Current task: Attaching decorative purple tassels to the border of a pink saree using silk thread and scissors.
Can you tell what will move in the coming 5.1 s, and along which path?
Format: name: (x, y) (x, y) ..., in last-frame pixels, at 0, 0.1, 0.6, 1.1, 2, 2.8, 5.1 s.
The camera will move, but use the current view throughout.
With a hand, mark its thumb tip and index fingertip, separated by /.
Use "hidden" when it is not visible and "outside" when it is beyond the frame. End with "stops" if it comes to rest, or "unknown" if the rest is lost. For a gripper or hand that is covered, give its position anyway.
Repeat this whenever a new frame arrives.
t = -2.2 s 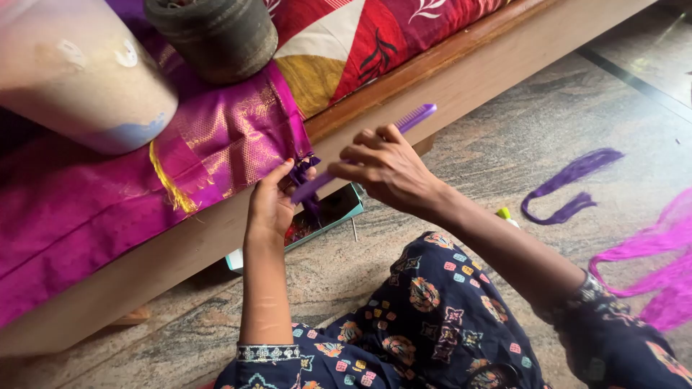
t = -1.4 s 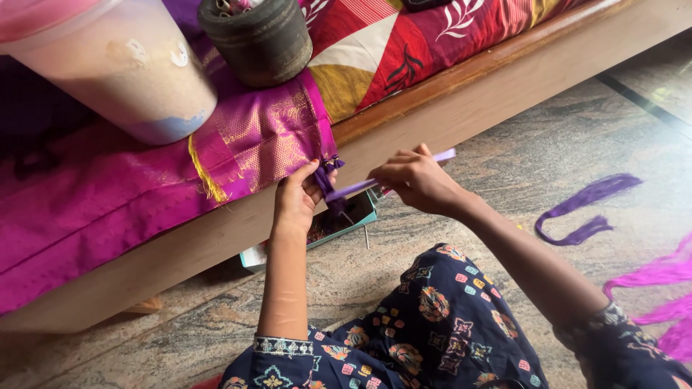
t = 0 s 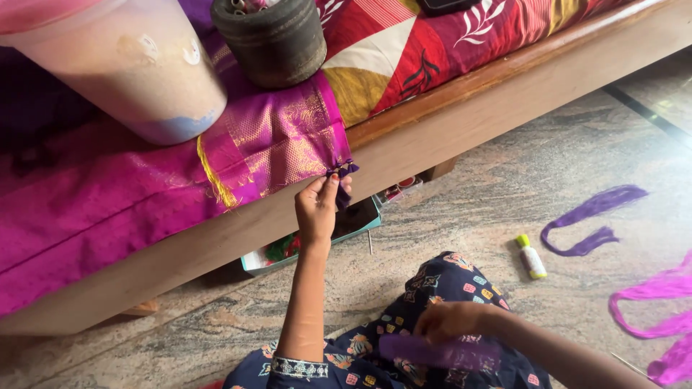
purple plastic comb: (439, 352) (404, 355) stops
dark purple silk tassel: (342, 192) (342, 198) (345, 194) (337, 194) (333, 189) (336, 187) (325, 185)
left hand: (335, 175)/(346, 176) (334, 179)/(344, 177) (334, 185)/(347, 188) (322, 175)/(329, 172) (324, 170)/(329, 165) (330, 166)/(326, 163) (317, 163)/(319, 162)
right hand: (426, 332)/(415, 324) (417, 322)/(410, 317) (325, 168)/(318, 176) (329, 176)/(324, 184) (341, 189)/(337, 180) (237, 193)/(235, 185) unknown

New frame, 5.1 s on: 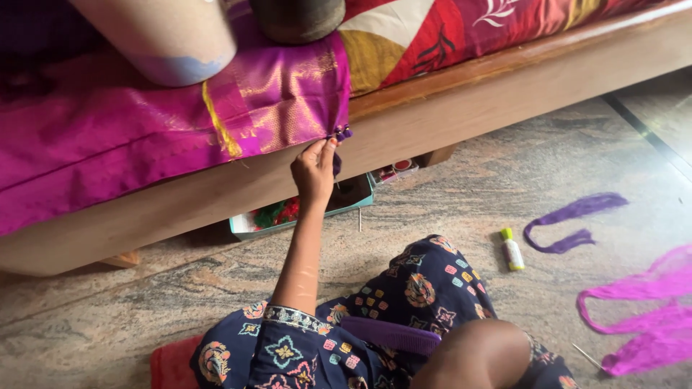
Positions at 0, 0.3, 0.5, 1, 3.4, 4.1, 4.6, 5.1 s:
left hand: (332, 140)/(333, 139) (330, 139)/(331, 139) (326, 138)/(328, 139) (326, 141)/(327, 140) (329, 147)/(330, 148) (336, 148)/(343, 148) stops

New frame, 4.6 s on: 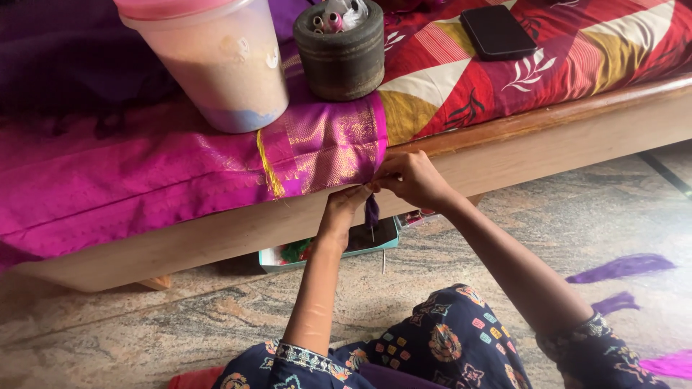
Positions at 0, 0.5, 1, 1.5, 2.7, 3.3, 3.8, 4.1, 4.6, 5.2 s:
left hand: (369, 187)/(376, 188) (369, 184)/(375, 186) (363, 190)/(362, 188) (360, 193)/(363, 194) (361, 191)/(366, 192) (360, 190)/(361, 189) (354, 190)/(361, 189) (354, 190)/(359, 188) (356, 189)/(355, 187) (362, 191)/(365, 190)
right hand: (377, 183)/(374, 180) (383, 159)/(375, 163) (340, 173)/(351, 173) (374, 188)/(365, 184) (380, 190)/(380, 188) (347, 177)/(344, 174) (363, 196)/(356, 183) (371, 191)/(368, 185) (324, 173)/(339, 175) (370, 194)/(365, 183)

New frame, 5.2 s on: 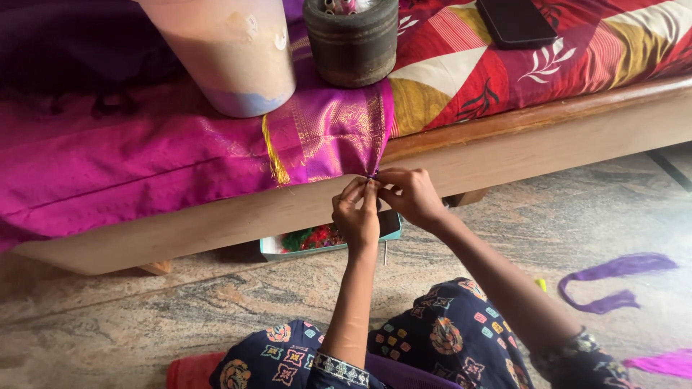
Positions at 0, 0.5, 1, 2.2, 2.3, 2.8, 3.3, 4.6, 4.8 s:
thin gold thread strand: hidden hidden (349, 177) (352, 182) (356, 184) (372, 174) (375, 168) stops
left hand: (372, 185)/(375, 184) (378, 183)/(374, 185) (375, 179)/(372, 184) (376, 181)/(373, 184) (376, 181)/(373, 184) (379, 179)/(378, 179) (376, 172)/(374, 167) (371, 163)/(378, 169) (365, 162)/(368, 172)
right hand: (381, 188)/(375, 177) (388, 189)/(380, 181) (390, 168)/(399, 146) (387, 181)/(386, 177) (384, 172)/(385, 169) (385, 171)/(380, 174) (389, 166)/(386, 167) (395, 174)/(390, 171) (393, 174)/(390, 174)

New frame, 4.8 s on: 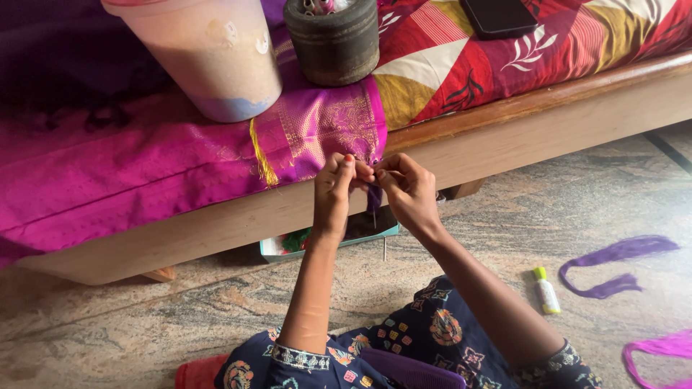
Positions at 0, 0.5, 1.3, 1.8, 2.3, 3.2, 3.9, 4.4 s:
left hand: (352, 160)/(356, 170) (363, 166)/(361, 164) (365, 169)/(362, 168) (358, 168)/(363, 173) (353, 166)/(353, 168) (356, 167)/(355, 169) stops

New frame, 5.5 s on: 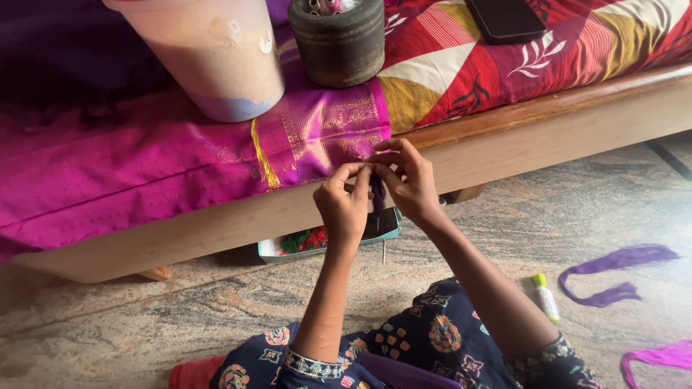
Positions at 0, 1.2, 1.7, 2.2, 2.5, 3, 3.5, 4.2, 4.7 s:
thin gold thread strand: (367, 162) (368, 165) (371, 166) (369, 169) (366, 168) (369, 165) hidden hidden (344, 171)
left hand: (368, 168)/(368, 167) (365, 167)/(362, 169) (369, 168)/(366, 171) (362, 168)/(359, 171) (368, 170)/(364, 171) (357, 165)/(357, 171) (357, 152)/(360, 176) (364, 176)/(357, 160) (356, 166)/(348, 174)
right hand: (377, 165)/(379, 152) (381, 171)/(378, 168) (381, 171)/(377, 168) (389, 168)/(389, 167) (379, 173)/(374, 170) (392, 160)/(392, 157) (377, 155)/(376, 154) (381, 216)/(382, 212) outside

